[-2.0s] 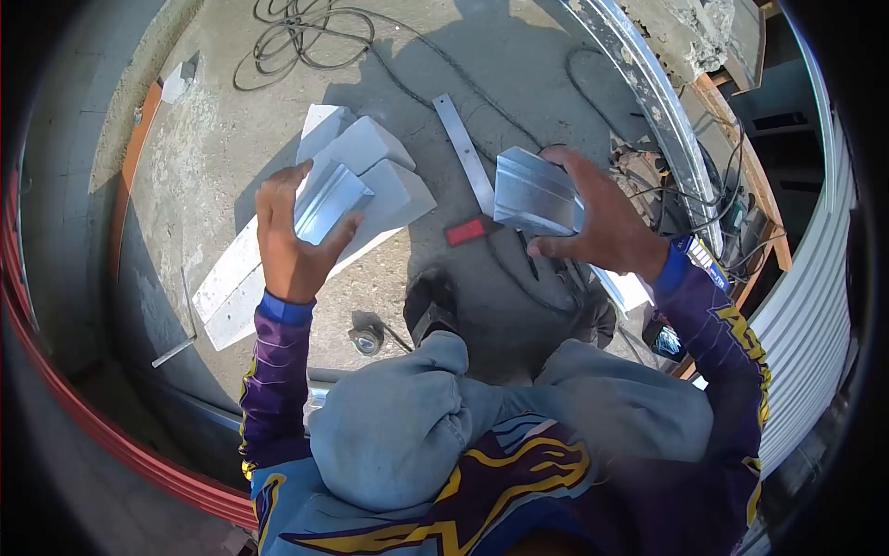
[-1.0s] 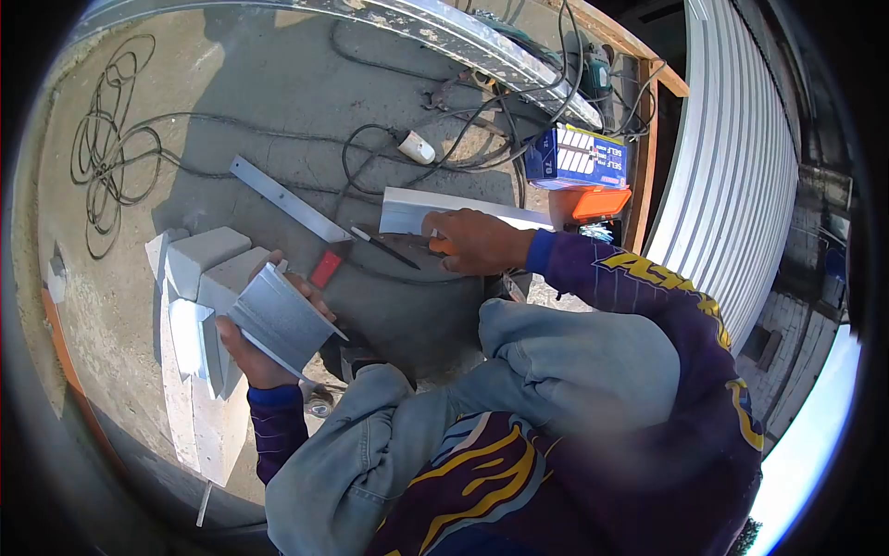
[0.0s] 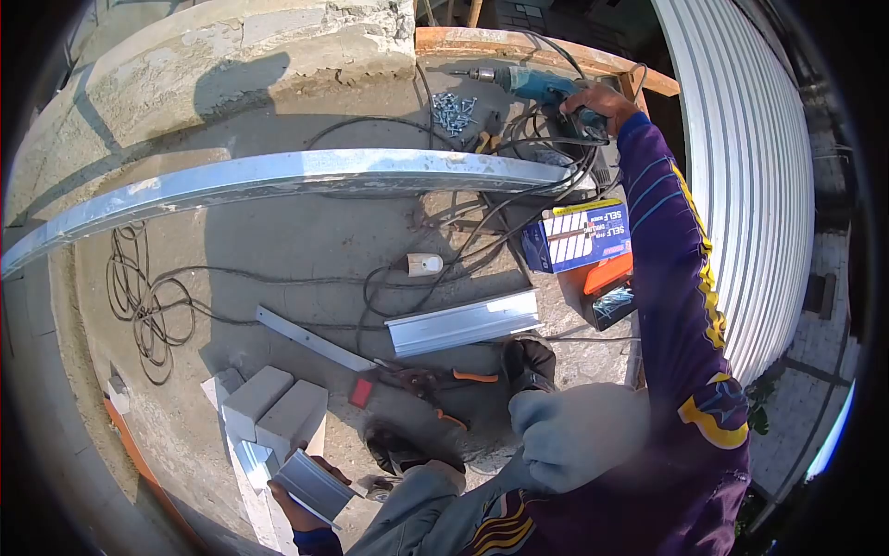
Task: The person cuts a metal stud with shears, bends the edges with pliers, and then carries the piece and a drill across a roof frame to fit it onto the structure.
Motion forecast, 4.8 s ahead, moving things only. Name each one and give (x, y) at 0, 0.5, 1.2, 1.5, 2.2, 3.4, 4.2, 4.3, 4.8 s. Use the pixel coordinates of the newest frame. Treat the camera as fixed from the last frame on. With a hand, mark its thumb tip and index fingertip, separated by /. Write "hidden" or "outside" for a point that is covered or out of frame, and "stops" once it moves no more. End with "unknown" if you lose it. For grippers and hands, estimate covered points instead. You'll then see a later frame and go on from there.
short silver metal stud piece: (314, 486) (310, 454) (304, 490) (276, 525) outside outside outside (229, 552) (215, 498)
yellow-handled pliers: (486, 139) (487, 137) (529, 51) (526, 183) (367, 356) (381, 392) (375, 354) (382, 378) (410, 379)
teal corded drill: (539, 86) (558, 82) stops
left hand: (261, 478)/(298, 442) (246, 439)/(303, 406) (217, 434)/(294, 388) (204, 425)/(287, 393) (223, 451)/(294, 402) (255, 530)/(244, 367) (316, 509)/(251, 374) (257, 508)/(242, 360) (178, 441)/(197, 347)
right hand: (553, 123)/(546, 116) (491, 137)/(490, 109) (540, 70)/(553, 33) (527, 207)/(518, 200) (419, 408)/(363, 397) (450, 472)/(395, 467) (415, 434)/(369, 403) (429, 445)/(369, 411) (460, 447)/(407, 432)

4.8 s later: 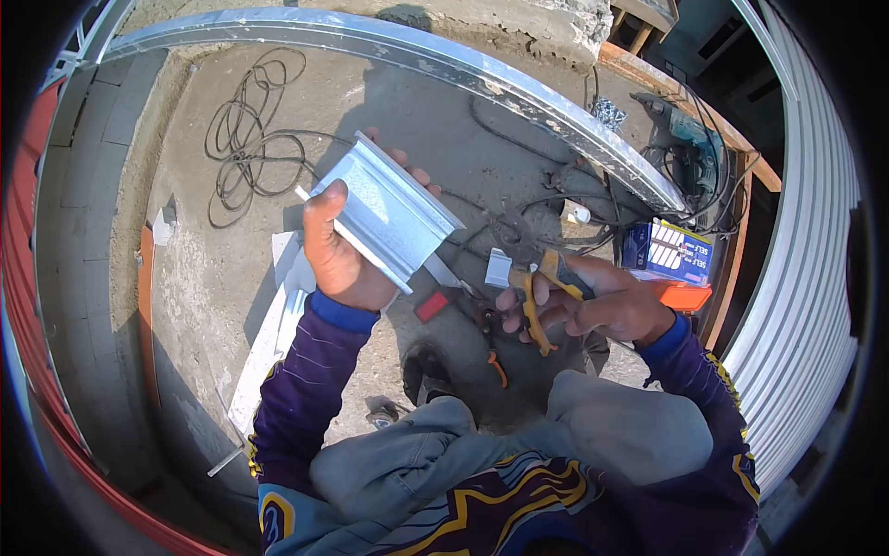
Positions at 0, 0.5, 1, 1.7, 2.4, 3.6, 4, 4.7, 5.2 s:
short silver metal stud piece: (385, 211) (396, 216) (394, 206) (392, 200) (234, 296) (262, 384) stops
short silver metal stud piece: (293, 314) (293, 314) (293, 314) (293, 314) (293, 314) (387, 294) (383, 224) (450, 237) (463, 256)
yellow-handled pliers: (533, 271) (519, 286) (510, 280) (499, 290) (542, 271) (497, 272) (536, 256) (504, 245) (506, 258)
left hand: (331, 179)/(384, 137) (338, 186)/(391, 138) (343, 176)/(396, 154) (355, 175)/(390, 160) (258, 295)/(226, 278) (325, 294)/(407, 266) (394, 269)/(410, 215) (485, 281)/(460, 228) (470, 305)/(464, 259)
right hand: (574, 326)/(536, 294) (560, 342)/(528, 322) (543, 323)/(516, 278) (521, 327)/(507, 289) (565, 311)/(547, 286) (523, 318)/(510, 299) (554, 303)/(542, 276) (533, 293)/(521, 246) (543, 315)/(521, 281)

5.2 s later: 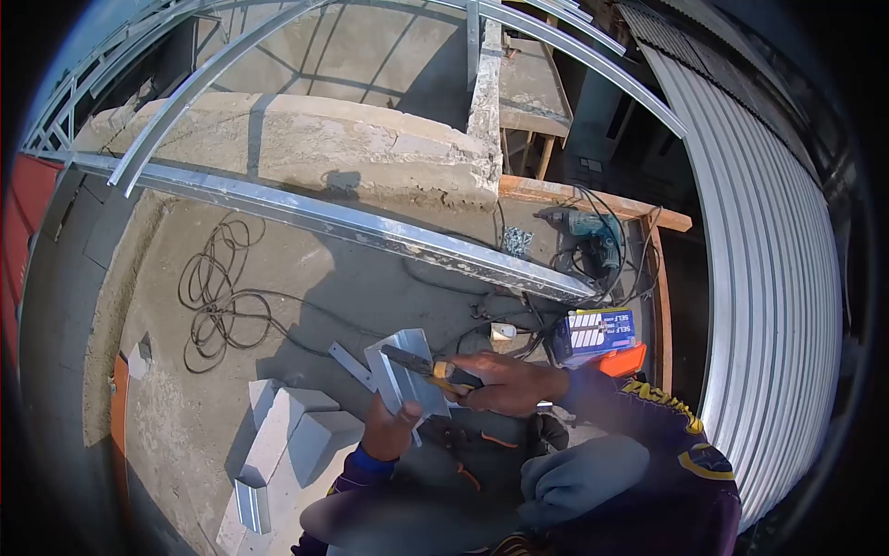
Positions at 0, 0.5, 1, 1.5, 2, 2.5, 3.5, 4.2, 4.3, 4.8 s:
short silver metal stud piece: (406, 377) (377, 367) (386, 367) (394, 369) (341, 364) (321, 373) (324, 370) (229, 501) (231, 505) (227, 499)
yellow-handled pliers: (435, 371) (379, 395) (387, 383) (437, 367) (406, 377) (366, 405) (373, 427) (470, 384) (464, 387) (493, 361)
left hand: (414, 406)/(408, 381) (398, 400)/(394, 368) (413, 413)/(411, 369) (425, 402)/(426, 375) (338, 374)/(355, 346) (313, 383)/(320, 335) (327, 376)/(332, 351) (260, 507)/(213, 499) (261, 511)/(215, 500) (250, 510)/(215, 487)
right hand: (470, 404)/(450, 386) (497, 414)/(439, 394) (480, 413)/(440, 394) (453, 402)/(433, 391) (469, 408)/(449, 399) (465, 429)/(431, 417) (453, 435)/(435, 424) (521, 385)/(513, 372) (517, 382)/(510, 368) (514, 388)/(514, 366)

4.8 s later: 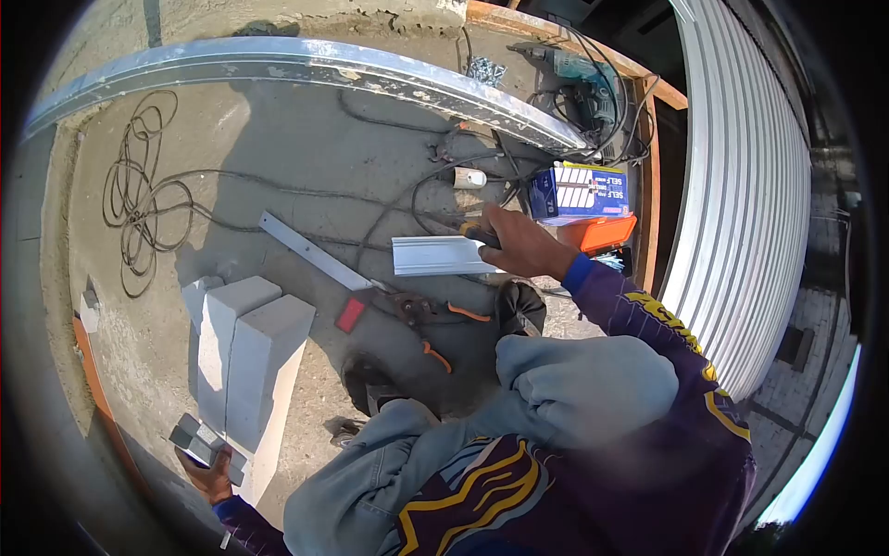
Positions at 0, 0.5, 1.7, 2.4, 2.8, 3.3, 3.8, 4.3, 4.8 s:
short silver metal stud piece: (222, 456) (242, 403) (286, 362) (292, 356) (292, 356) (292, 354) (294, 353) (293, 350) (299, 333)
short silver metal stud piece: (197, 442) (244, 387) (294, 349) (299, 344) (300, 343) (301, 342) (302, 340) (301, 339) (308, 321)
yellow-handled pliers: (472, 229) (499, 200) hidden (560, 31) stops
handful of silver screws: hidden hidden (478, 72) (516, 64) (498, 63) (496, 69) (493, 75) (535, 66) (510, 70)
left hand: (221, 447)/(183, 432) (231, 435)/(213, 351) (282, 369)/(294, 340) (289, 365)/(299, 330) (291, 363)/(299, 329) (291, 366)/(299, 327) (294, 363)/(301, 324) (287, 365)/(301, 324) (293, 346)/(297, 301)
right hand: (489, 255)/(488, 226) (483, 240)/(475, 198) (487, 79)/(480, 66) (517, 48)/(513, 50) (491, 68)/(492, 66) (583, 81)/(594, 60) (498, 82)/(493, 73) (542, 48)/(533, 49) (507, 77)/(505, 67)

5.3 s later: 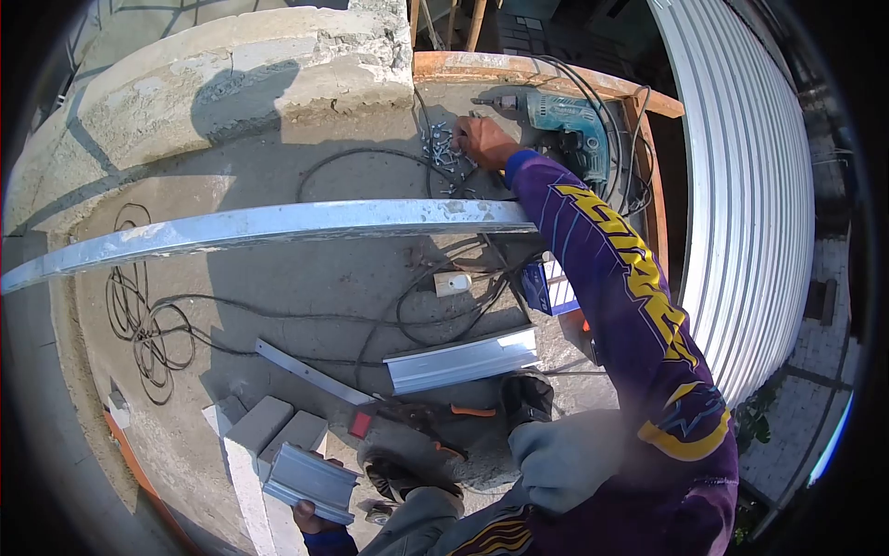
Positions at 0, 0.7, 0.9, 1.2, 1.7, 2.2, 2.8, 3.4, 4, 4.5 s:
short silver metal stud piece: (310, 489) (309, 488) (307, 487) (303, 490) (302, 489) (295, 488) outside hidden hidden hidden
short silver metal stud piece: (315, 475) (313, 475) (314, 474) (309, 476) (308, 475) (302, 475) outside outside hidden hidden
teal corded drill: (558, 111) (558, 111) (558, 111) (558, 111) (560, 114) (575, 103) outside outside hidden hidden
handful of silver screws: (457, 135) (487, 118) (488, 114) hidden hidden hidden hidden hidden hidden hidden
left hand: (310, 506)/(305, 455) (308, 504)/(299, 451) (298, 501)/(293, 450) (294, 503)/(288, 453) (292, 506)/(285, 447) (286, 504)/(282, 445) unknown
right hand: (454, 143)/(457, 131) (492, 108)/(483, 113) (491, 93)/(480, 105) (549, 112)/(536, 117) (570, 154)/(592, 158) (605, 129)/(605, 128) outside outside unknown

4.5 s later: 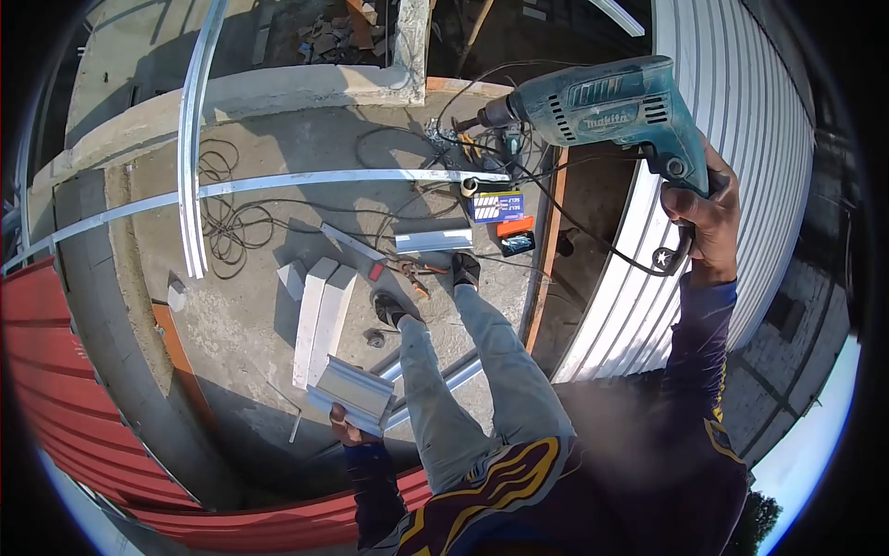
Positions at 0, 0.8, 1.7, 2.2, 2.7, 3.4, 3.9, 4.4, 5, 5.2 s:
short silver metal stud piece: (347, 403) (223, 422) (120, 345) (192, 18) outside outside outside outside outside outside
short silver metal stud piece: (356, 388) (227, 408) (121, 325) outside outside outside outside outside outside outside
teal corded drill: (604, 107) hidden hidden outside outside outside outside outside hidden hidden
left hand: (333, 410)/(346, 376) (205, 434)/(220, 380) (104, 343)/(112, 301) outside outside outside outside outside outside outside

